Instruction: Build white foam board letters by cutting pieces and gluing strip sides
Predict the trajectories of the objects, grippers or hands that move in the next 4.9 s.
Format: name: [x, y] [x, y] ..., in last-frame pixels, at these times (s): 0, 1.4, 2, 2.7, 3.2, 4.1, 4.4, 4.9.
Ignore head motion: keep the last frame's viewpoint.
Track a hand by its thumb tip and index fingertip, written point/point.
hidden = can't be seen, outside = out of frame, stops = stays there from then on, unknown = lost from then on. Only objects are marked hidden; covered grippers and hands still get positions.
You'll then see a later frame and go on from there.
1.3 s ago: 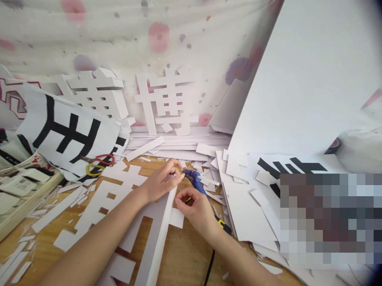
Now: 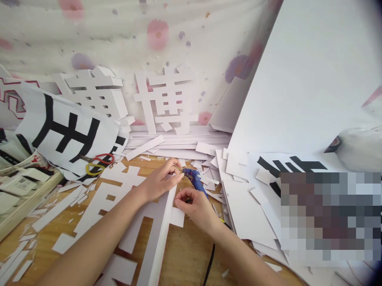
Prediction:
left hand: [182, 174]/[181, 172] [182, 174]/[181, 171] [178, 175]/[179, 170] [175, 172]/[176, 171] [182, 177]/[181, 176] [179, 174]/[179, 179] [185, 179]/[184, 181] [183, 178]/[181, 183]
right hand: [177, 201]/[176, 203] [177, 202]/[176, 205] [175, 207]/[175, 210] [181, 192]/[180, 197] [178, 195]/[180, 199] [178, 194]/[179, 197] [178, 197]/[181, 200] [183, 197]/[184, 200]

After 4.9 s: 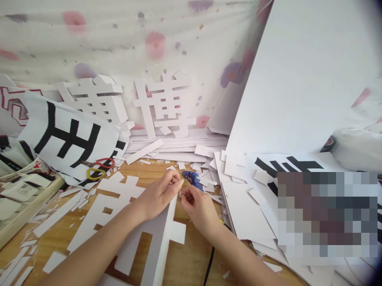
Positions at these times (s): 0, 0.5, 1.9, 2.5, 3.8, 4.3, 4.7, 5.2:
white foam board character with glued side strip: [133, 241] [131, 243] [130, 246] [128, 249] [124, 252] stops
left hand: [182, 180]/[180, 185] [182, 182]/[182, 185] [182, 183]/[179, 188] [179, 184]/[177, 190] [177, 186]/[175, 191] [178, 187]/[175, 188] [178, 186]/[174, 189] [175, 184]/[172, 188]
right hand: [183, 198]/[183, 202] [177, 195]/[181, 199] [181, 198]/[182, 203] [184, 194]/[183, 198] [182, 195]/[178, 199] [179, 194]/[176, 202] [183, 192]/[179, 195] [179, 197]/[171, 197]

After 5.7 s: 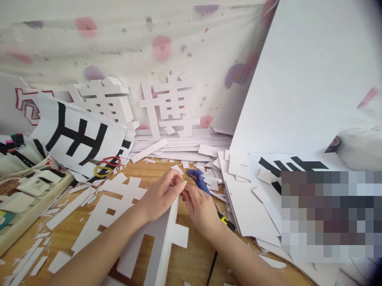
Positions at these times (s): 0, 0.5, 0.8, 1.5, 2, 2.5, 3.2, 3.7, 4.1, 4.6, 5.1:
left hand: [184, 181]/[183, 184] [183, 180]/[179, 184] [182, 181]/[179, 184] [183, 183]/[183, 184] [183, 183]/[183, 184] [184, 183]/[184, 184] [184, 182]/[183, 184] [185, 183]/[183, 185] [185, 184]/[184, 185] [177, 177]/[177, 179] [176, 176]/[176, 178]

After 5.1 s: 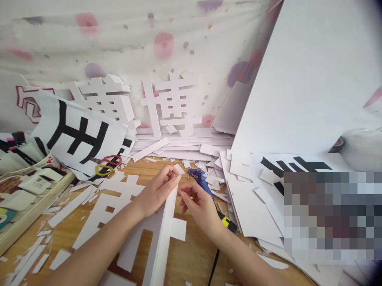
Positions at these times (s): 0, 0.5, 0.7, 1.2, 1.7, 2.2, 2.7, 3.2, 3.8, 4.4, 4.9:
right hand: [182, 192]/[180, 190] [184, 189]/[182, 192] [185, 190]/[182, 194] [186, 193]/[184, 198] [186, 190]/[183, 195] [185, 194]/[182, 199] [185, 192]/[182, 198] [185, 195]/[182, 201] [183, 195]/[180, 200] [184, 200]/[181, 204] [183, 194]/[180, 199]

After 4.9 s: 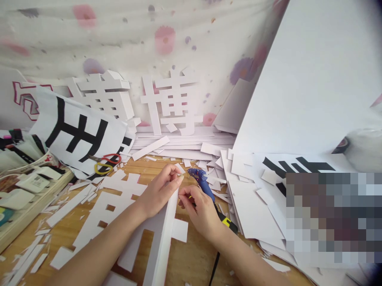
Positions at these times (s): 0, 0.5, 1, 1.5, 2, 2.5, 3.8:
white foam board character with glued side strip: [134, 238] [134, 237] [135, 238] [135, 231] [136, 232] [138, 232] [127, 222]
left hand: [180, 176]/[181, 176] [178, 175]/[179, 176] [182, 177]/[182, 177] [177, 171]/[178, 172] [182, 172]/[180, 173] [180, 171]/[180, 172] [153, 155]/[153, 162]
right hand: [183, 195]/[180, 199] [184, 196]/[181, 201] [184, 193]/[181, 199] [183, 200]/[180, 205] [181, 207]/[177, 212] [184, 204]/[182, 208] [183, 205]/[180, 208]

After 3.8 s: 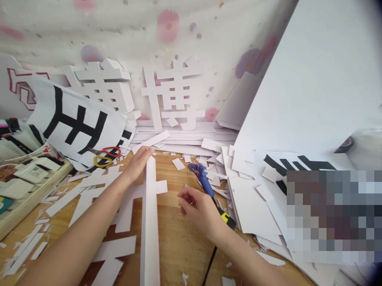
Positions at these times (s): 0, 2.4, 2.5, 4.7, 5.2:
white foam board character with glued side strip: [125, 214] [135, 205] [135, 205] [134, 197] [123, 195]
left hand: [153, 149]/[153, 156] [166, 144]/[160, 152] [166, 144]/[160, 152] [157, 129]/[155, 139] unknown
right hand: [182, 200]/[179, 202] [157, 227]/[158, 210] [158, 226]/[159, 210] [160, 225]/[166, 215] [171, 217]/[169, 200]

